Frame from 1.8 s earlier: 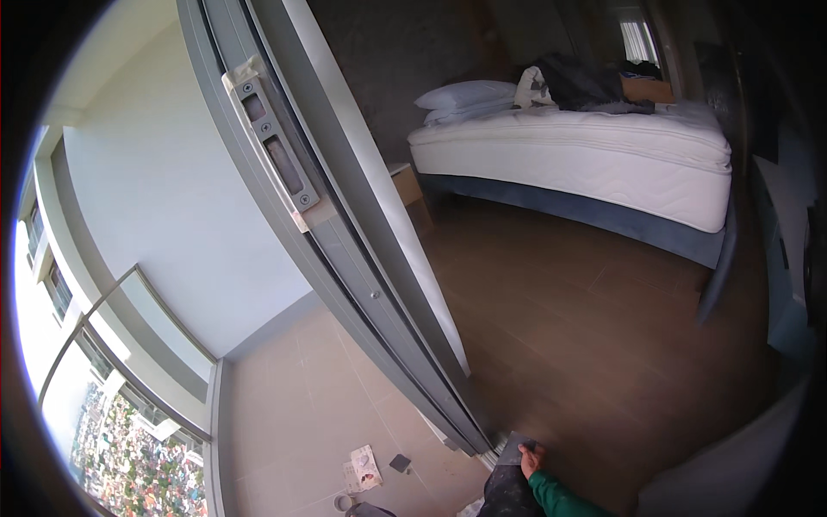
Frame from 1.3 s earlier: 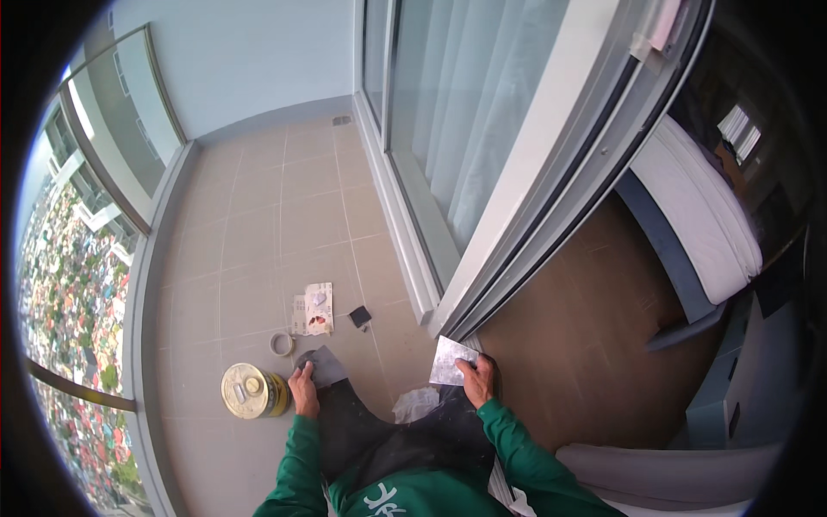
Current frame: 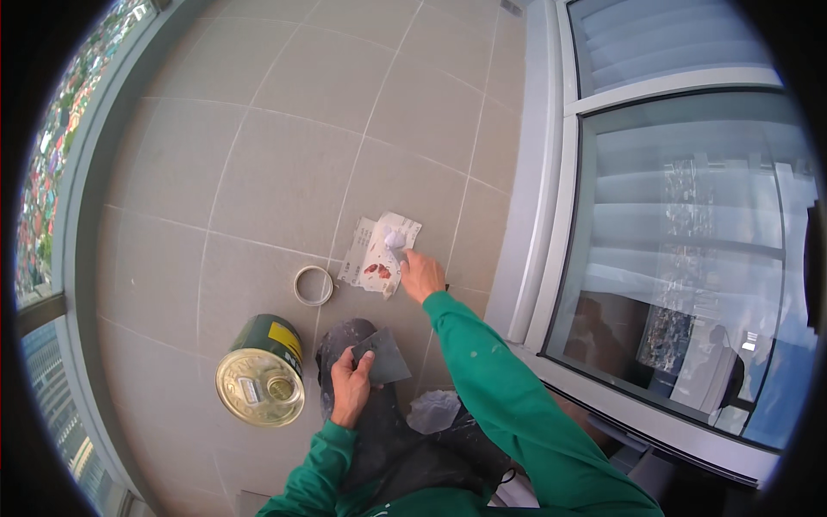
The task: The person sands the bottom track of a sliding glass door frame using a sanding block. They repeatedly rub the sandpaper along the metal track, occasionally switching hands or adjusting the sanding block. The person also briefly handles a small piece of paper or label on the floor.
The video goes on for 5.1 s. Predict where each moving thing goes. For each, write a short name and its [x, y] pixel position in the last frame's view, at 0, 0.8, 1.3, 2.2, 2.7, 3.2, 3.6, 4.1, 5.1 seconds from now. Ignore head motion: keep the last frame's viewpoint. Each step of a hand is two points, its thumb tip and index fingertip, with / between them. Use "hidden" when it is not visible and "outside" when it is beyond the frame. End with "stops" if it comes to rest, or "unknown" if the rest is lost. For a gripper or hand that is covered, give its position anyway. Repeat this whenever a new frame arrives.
wide metal scraper plate: [381, 358] [382, 359] [383, 358] [392, 304] [365, 313] [356, 359] stops
rectangular metal putty scraper: [399, 256] [392, 259] [403, 259] [431, 321] [437, 302] [399, 294] [391, 286] stops
left hand: [371, 352]/[374, 351] [372, 353]/[374, 355] [372, 351]/[375, 354] [383, 301]/[388, 294] [353, 317]/[356, 302] [347, 363]/[348, 350] stops
right hand: [403, 263]/[405, 255] [394, 272]/[395, 266] [408, 267]/[405, 256] [443, 345]/[427, 326] [453, 333]/[440, 316] [400, 294]/[402, 283] [393, 289]/[396, 278] stops

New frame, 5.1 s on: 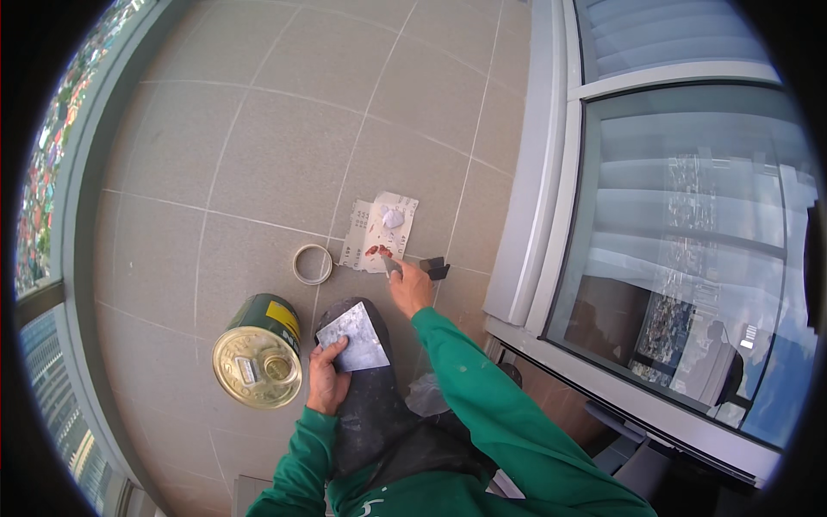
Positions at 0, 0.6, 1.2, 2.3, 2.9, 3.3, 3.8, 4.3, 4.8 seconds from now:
wide metal scraper plate: [351, 339] [431, 379] [514, 503] [539, 506] [546, 496] [558, 497] [554, 482] [559, 476] [556, 482]
rectangular metal putty scraper: [393, 268] [514, 411] [554, 497] [566, 494] [564, 495] [577, 500] [584, 489] [565, 478] [565, 479]
left hand: [344, 340]/[346, 327] [418, 392]/[420, 376] [505, 513]/[509, 502] [532, 513]/[538, 503] [537, 505]/[542, 495] [559, 505]/[563, 488] [555, 492]/[561, 466] [561, 481]/[563, 466] [549, 488]/[553, 486]
right hand: [394, 272]/[395, 261] [522, 431]/[527, 420] [539, 500]/[557, 508] [540, 499]/[565, 508] [544, 500]/[564, 506] [558, 506]/[577, 510] [579, 496]/[591, 485] [556, 489]/[567, 479] [575, 479]/[580, 468]

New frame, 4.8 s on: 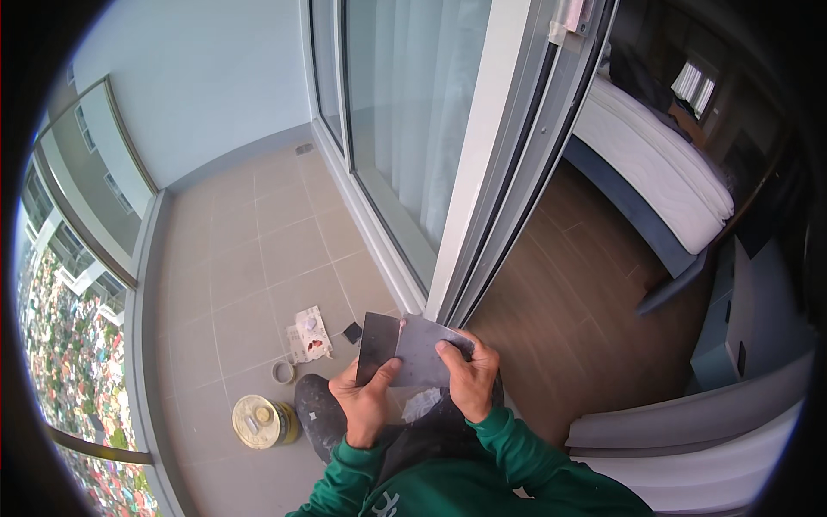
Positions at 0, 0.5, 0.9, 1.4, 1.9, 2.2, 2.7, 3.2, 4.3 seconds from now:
wide metal scraper plate: [381, 349] [382, 352] [360, 341] [400, 351] [317, 314] [226, 237] hidden hidden hidden
rectangular metal putty scraper: [429, 352] [419, 364] [462, 351] [451, 356] [367, 311] [354, 265] [552, 42] hidden [561, 106]
left hand: [394, 362]/[391, 357] [376, 352]/[381, 342] [359, 344]/[358, 327] [412, 359]/[408, 361] [313, 315]/[315, 298] [217, 239]/[235, 227] unknown
right hand: [441, 344]/[441, 333] [428, 382]/[408, 366] [471, 364]/[460, 347] [466, 346]/[460, 333] [376, 336]/[346, 322] [359, 265]/[352, 257] outside/[515, 53] unknown

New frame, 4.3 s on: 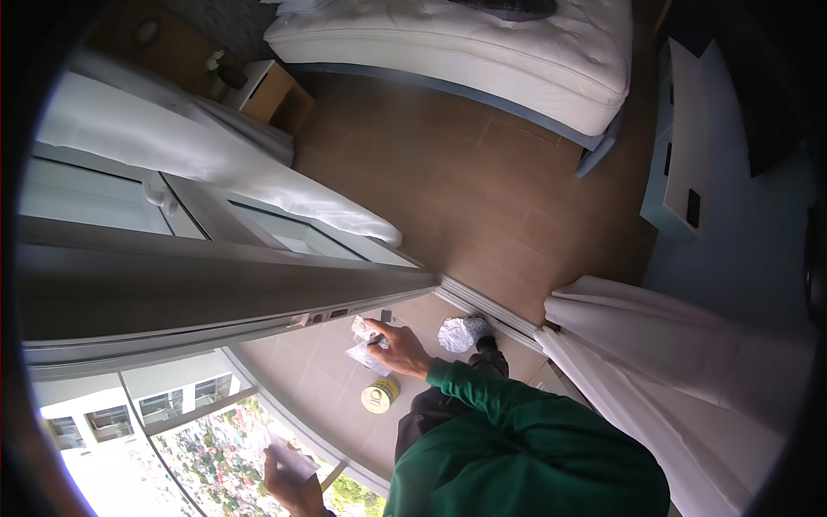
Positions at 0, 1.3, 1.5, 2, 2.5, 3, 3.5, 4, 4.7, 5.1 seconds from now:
wide metal scraper plate: [284, 458] [291, 393] [279, 399] [274, 432] [282, 431] [288, 425] [304, 401] [302, 401] [326, 406] [318, 417]
rectangular metal putty scraper: [371, 354] [352, 368] [359, 377] [348, 324] [346, 320] [359, 318] [350, 381] [383, 384] [365, 404] [362, 395]
left hand: [270, 448]/[283, 445] [283, 398]/[283, 388] [272, 406]/[269, 394] [261, 434]/[261, 420] [268, 432]/[270, 420] [275, 426]/[277, 414] [286, 405]/[297, 391] [297, 404]/[297, 395] [330, 409]/[329, 406] [317, 422]/[313, 416]
right hand: [368, 349]/[362, 321] [381, 399]/[340, 394] [381, 393]/[347, 388] [365, 336]/[350, 318] [357, 331]/[342, 313] [375, 328]/[358, 315] [356, 397]/[339, 375] [383, 396]/[368, 377] [368, 397]/[357, 378] [370, 390]/[356, 375]

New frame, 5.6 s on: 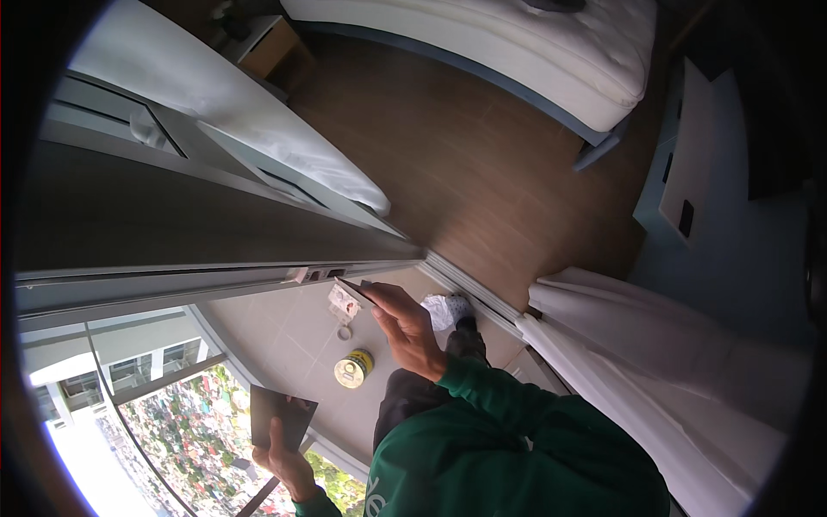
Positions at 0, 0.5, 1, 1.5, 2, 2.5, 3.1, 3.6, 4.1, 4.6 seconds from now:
wide metal scraper plate: [280, 420] [285, 421] [289, 423] [291, 415] [294, 419] [294, 415] [297, 417] [291, 397] [314, 384] [274, 395]
rectangular metal putty scraper: [357, 292] [351, 283] [351, 280] [363, 284] [348, 279] [356, 285] [341, 280] [389, 320] [351, 370] [355, 385]
left hand: [272, 420]/[267, 423] [277, 421]/[276, 411] [280, 425]/[278, 415] [282, 417]/[281, 406] [286, 419]/[281, 418] [287, 417]/[281, 410] [289, 417]/[287, 410] [278, 401]/[291, 385] [302, 383]/[302, 368] [271, 403]/[268, 387]
right hand: [376, 309]/[364, 289] [369, 298]/[357, 277] [363, 291]/[350, 271] [381, 298]/[368, 281] [360, 292]/[347, 273] [376, 297]/[358, 282] [353, 296]/[338, 275] [390, 329]/[374, 315] [346, 378]/[325, 359] [370, 379]/[352, 361]

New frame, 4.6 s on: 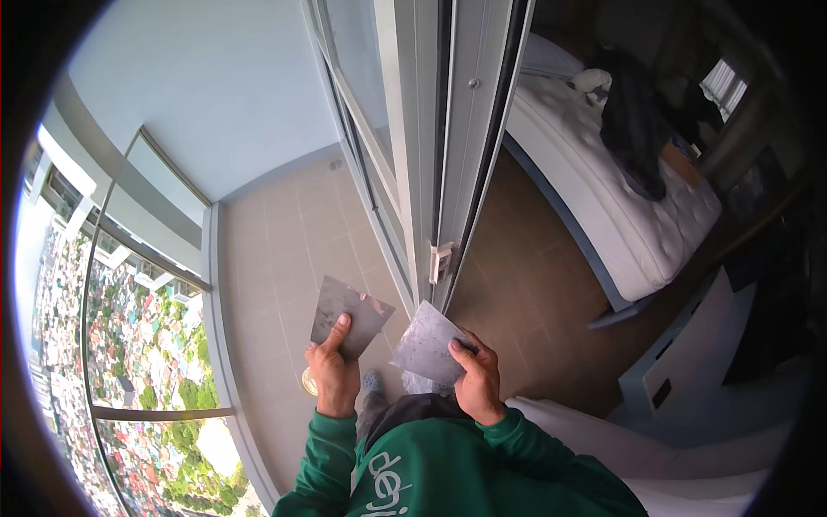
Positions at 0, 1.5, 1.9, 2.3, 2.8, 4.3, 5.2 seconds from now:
wide metal scraper plate: [349, 318] [380, 325] [388, 303] [397, 307] [310, 346] [308, 373] [305, 380]
rectangular metal putty scraper: [430, 345] [450, 346] [462, 320] [450, 326] [465, 327] [445, 291] [439, 293]
left hand: [347, 320]/[345, 310] [373, 311]/[379, 306] [385, 300]/[385, 299] [401, 308]/[396, 306] [308, 337]/[285, 338] [310, 363]/[282, 362] [307, 370]/[282, 369]
right hand: [450, 343]/[439, 328] [456, 367]/[444, 346] [473, 348]/[459, 321] [456, 361]/[438, 335] [462, 334]/[457, 316] [447, 307]/[445, 290] [435, 306]/[439, 285]

